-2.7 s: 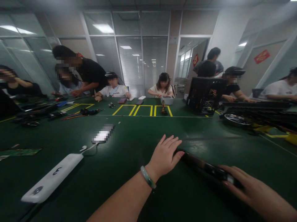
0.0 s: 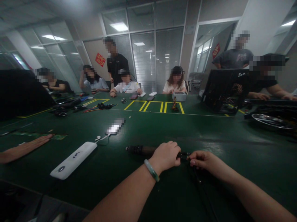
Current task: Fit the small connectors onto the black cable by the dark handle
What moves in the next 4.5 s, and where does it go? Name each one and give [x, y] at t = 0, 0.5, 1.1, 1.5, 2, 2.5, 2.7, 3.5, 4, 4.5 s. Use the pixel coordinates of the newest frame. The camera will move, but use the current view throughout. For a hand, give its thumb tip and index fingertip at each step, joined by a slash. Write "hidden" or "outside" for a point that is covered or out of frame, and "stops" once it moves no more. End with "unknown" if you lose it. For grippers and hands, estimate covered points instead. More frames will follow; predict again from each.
left hand: [180, 159]/[178, 155] [182, 158]/[181, 154] [183, 157]/[183, 154] [183, 157]/[183, 155] stops

